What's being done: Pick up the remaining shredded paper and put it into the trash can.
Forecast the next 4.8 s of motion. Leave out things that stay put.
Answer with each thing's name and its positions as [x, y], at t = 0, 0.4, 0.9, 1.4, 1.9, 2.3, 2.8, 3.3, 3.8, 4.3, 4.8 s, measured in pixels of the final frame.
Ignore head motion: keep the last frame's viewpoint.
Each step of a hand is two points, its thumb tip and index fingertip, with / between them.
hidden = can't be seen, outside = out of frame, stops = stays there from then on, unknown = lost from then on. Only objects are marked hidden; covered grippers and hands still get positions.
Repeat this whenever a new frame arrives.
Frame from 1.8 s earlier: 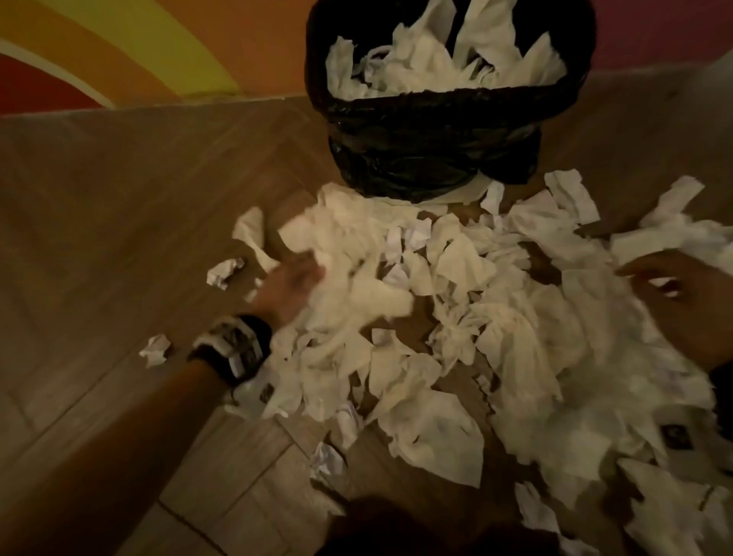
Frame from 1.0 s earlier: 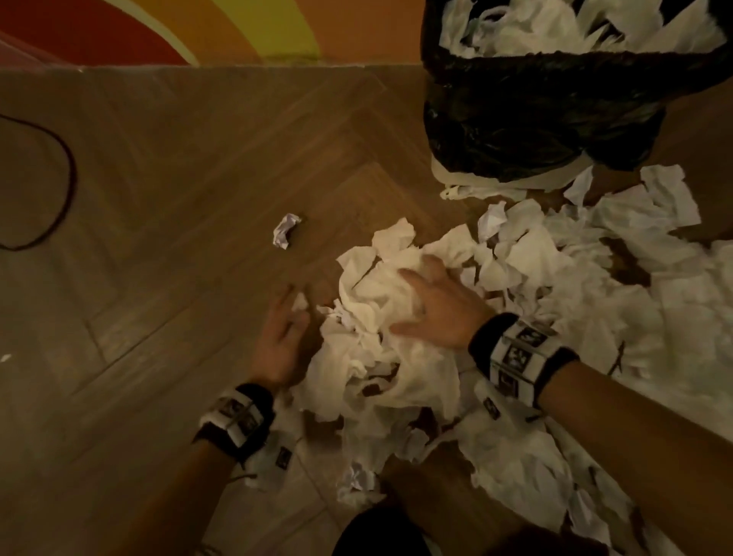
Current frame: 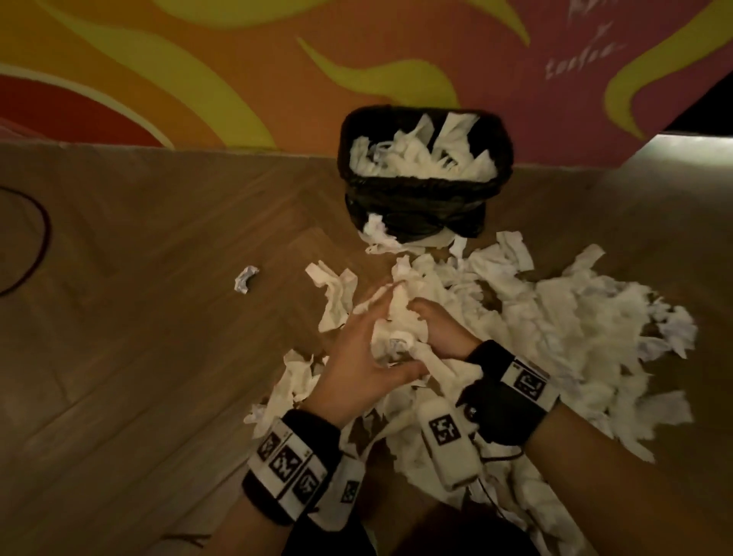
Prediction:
bunch of white shredded paper: [397, 330] [412, 371] [491, 460] [486, 372] [440, 169] [407, 162] [408, 158] hidden hidden hidden hidden
small twisted paper scrap: [245, 279] [245, 279] [245, 279] [245, 279] [245, 279] [245, 279] [245, 279] [280, 286] [316, 293] hidden hidden
left hand: [426, 359]/[398, 282] [404, 376]/[420, 350] [501, 513]/[513, 415] [492, 383]/[515, 324] [441, 174]/[450, 137] [391, 163]/[395, 156] [401, 174]/[387, 172] [329, 199]/[335, 200] [316, 306]/[322, 290] [419, 268]/[419, 250] [401, 324]/[406, 319]
right hand: [390, 320]/[379, 310] [412, 360]/[398, 336] [498, 424]/[473, 402] [490, 333]/[465, 340] [478, 290]/[458, 288] [437, 356]/[442, 351] [410, 413]/[441, 385] [421, 387]/[459, 349] [426, 377]/[446, 376] [420, 395]/[448, 377] [431, 386]/[460, 355]

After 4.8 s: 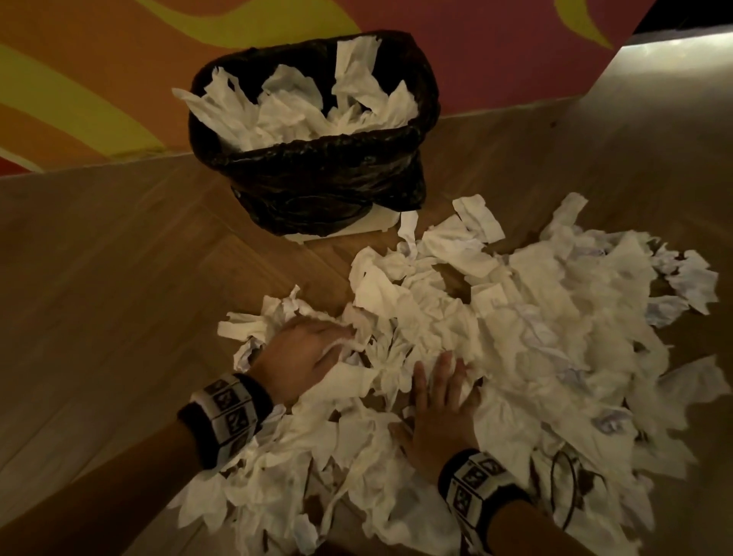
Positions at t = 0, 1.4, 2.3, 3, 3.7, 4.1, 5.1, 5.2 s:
bunch of white shredded paper: [298, 464] [250, 481] outside outside outside [355, 531] [362, 106] [359, 98]
left hand: [341, 345]/[351, 335] [228, 477]/[211, 446] outside outside outside [352, 552]/[362, 475] [367, 123]/[348, 141] [354, 114]/[341, 130]
right hand: [396, 414]/[431, 363] [407, 415]/[423, 361] outside outside outside [359, 519]/[322, 512] [417, 474]/[420, 410] [418, 470]/[422, 407]

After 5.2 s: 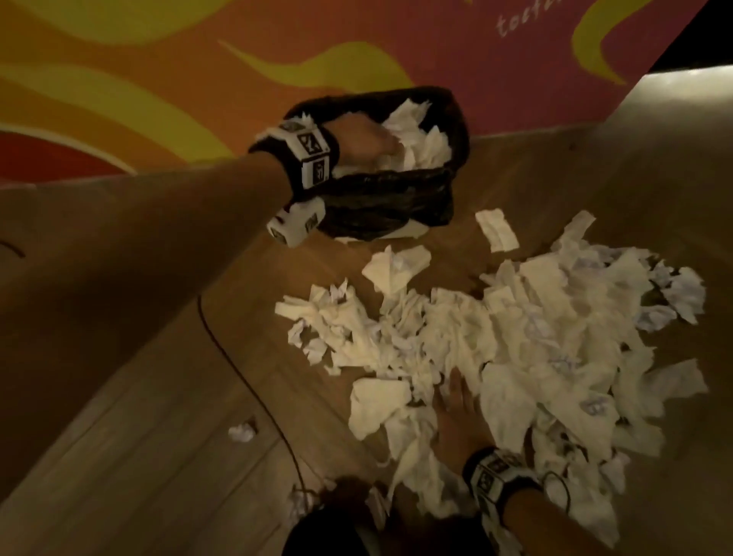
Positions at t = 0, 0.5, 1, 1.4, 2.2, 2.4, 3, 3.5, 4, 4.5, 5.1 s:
bunch of white shredded paper: hidden [389, 419] [389, 419] [389, 419] [374, 452] [375, 432] [373, 436] [372, 393] [373, 144] hidden hidden
small crumpled paper scrap: [242, 431] [242, 431] [301, 462] [344, 479] hidden hidden hidden hidden hidden hidden hidden
left hand: [402, 151]/[389, 159] [277, 331]/[283, 319] [305, 491]/[303, 460] [324, 483]/[326, 479] [380, 479]/[365, 432] [389, 465]/[375, 410] [369, 432]/[368, 420] [370, 398]/[370, 376] [367, 150]/[367, 129] [365, 148]/[365, 97] [380, 375]/[378, 332]
right hand: [433, 430]/[439, 383] [429, 433]/[436, 382] [393, 520]/[362, 484] [370, 499]/[363, 486] [382, 450]/[377, 430] [371, 434]/[369, 435] [393, 441]/[397, 437] [412, 403]/[405, 397] [432, 407]/[440, 378] [431, 420]/[441, 377] [432, 437]/[441, 378]

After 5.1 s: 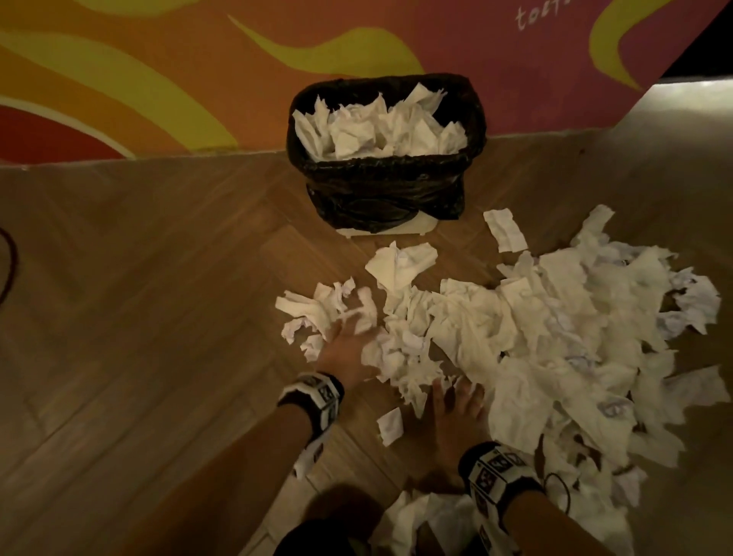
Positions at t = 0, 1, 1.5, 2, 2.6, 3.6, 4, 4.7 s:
bunch of white shredded paper: [334, 312] [382, 109] [376, 110] [346, 129] [366, 115] [327, 105] [350, 132] [367, 122]
left hand: [380, 375]/[380, 331] [364, 93]/[369, 103] [384, 104]/[367, 37] [310, 189]/[293, 118] [342, 115]/[349, 75] [354, 152]/[339, 179] [360, 155]/[352, 126] [346, 134]/[338, 167]
right hand: [433, 443]/[444, 380] [436, 425]/[447, 377] [421, 473]/[441, 375] [423, 413]/[447, 373] [446, 390]/[452, 367] [304, 121]/[318, 126] [348, 140]/[352, 157] [445, 188]/[431, 179]

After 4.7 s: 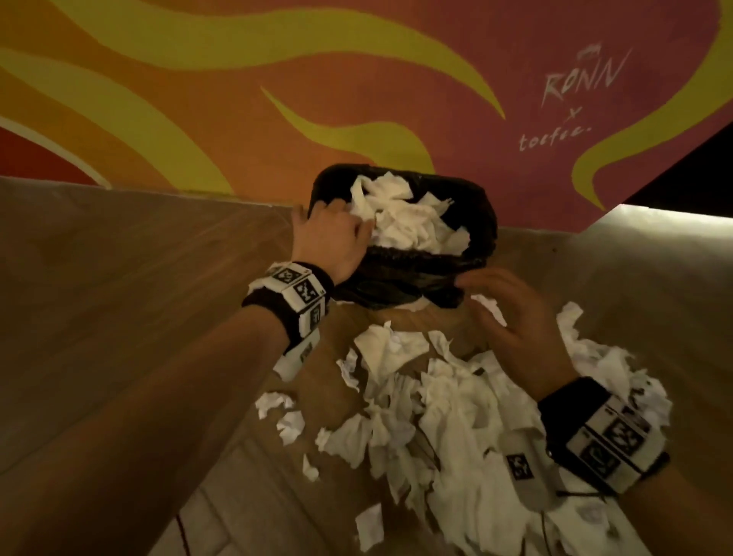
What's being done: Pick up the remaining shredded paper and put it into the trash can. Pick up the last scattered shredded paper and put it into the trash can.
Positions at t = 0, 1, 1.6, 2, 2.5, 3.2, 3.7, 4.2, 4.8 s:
bunch of white shredded paper: hidden [370, 439] [385, 441] [373, 450] [381, 419] [374, 386] [343, 435] [377, 404] [362, 439]
left hand: [368, 220]/[353, 248] [277, 520]/[282, 505] outside [328, 505]/[331, 499] [304, 465]/[311, 451] [323, 456]/[308, 487] [326, 461]/[314, 485] [332, 517]/[321, 492] [286, 460]/[358, 450]
right hand: [471, 298]/[456, 285] outside [393, 511]/[390, 464] outside [373, 497]/[375, 421] [380, 415]/[363, 399] [348, 462]/[344, 428] [382, 425]/[377, 394] [370, 436]/[374, 430]

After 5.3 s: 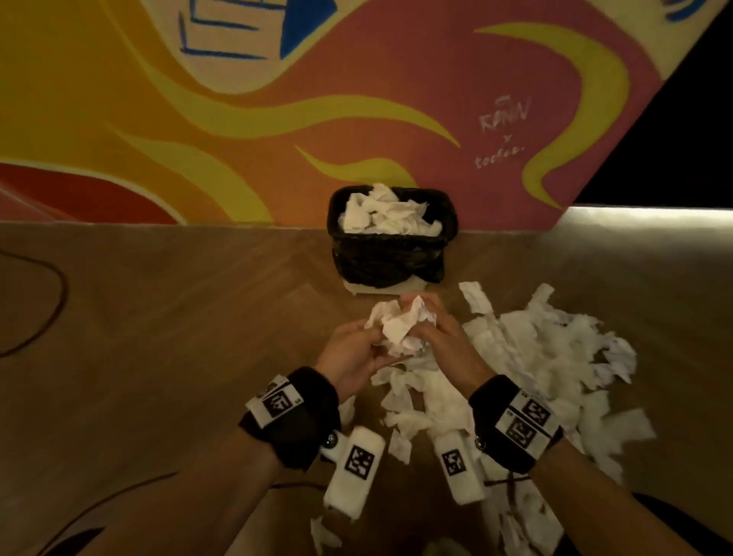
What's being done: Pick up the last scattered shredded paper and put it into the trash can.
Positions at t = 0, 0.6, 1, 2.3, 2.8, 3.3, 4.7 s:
bunch of white shredded paper: [401, 324] [430, 293] [447, 298] [378, 221] hidden hidden hidden
bunch of white shredded paper: hidden hidden hidden [412, 374] [397, 409] [390, 384] [384, 334]
left hand: [390, 336]/[402, 323] [421, 288]/[438, 287] [445, 290]/[462, 298] [380, 228]/[362, 224] unknown
right hand: [407, 325]/[396, 308] [423, 279]/[421, 276] [457, 290]/[451, 293] [387, 313]/[388, 318] [406, 461]/[388, 419] [393, 396]/[387, 369] [387, 342]/[390, 339]

